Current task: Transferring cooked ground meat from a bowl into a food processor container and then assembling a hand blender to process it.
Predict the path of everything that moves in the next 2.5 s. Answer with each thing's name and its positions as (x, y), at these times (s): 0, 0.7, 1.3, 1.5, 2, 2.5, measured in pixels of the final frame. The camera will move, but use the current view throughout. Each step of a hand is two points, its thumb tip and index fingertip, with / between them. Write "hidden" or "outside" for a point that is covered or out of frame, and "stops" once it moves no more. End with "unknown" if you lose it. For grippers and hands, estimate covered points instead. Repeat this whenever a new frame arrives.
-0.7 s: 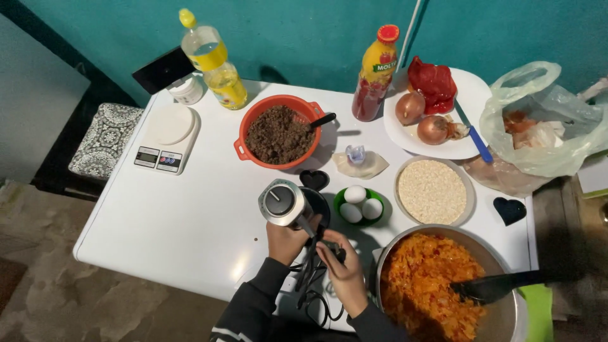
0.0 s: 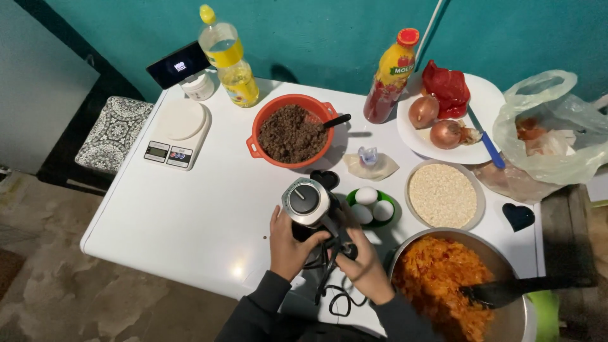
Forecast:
silver and black hand blender with cord: (307, 204) (303, 205) (307, 209) (303, 212) (300, 214) (305, 220)
food processor container with black lid: (313, 226) (305, 230) (307, 230) (303, 233) (302, 234) (306, 238)
left hand: (324, 232)/(298, 203) (316, 246)/(276, 192) (321, 243)/(286, 199) (317, 254)/(281, 198) (315, 253)/(287, 203) (319, 255)/(290, 200)
right hand: (334, 249)/(338, 232) (342, 217)/(340, 207) (330, 218)/(333, 205) (334, 221)/(336, 210) (333, 220)/(336, 212) (329, 225)/(332, 213)

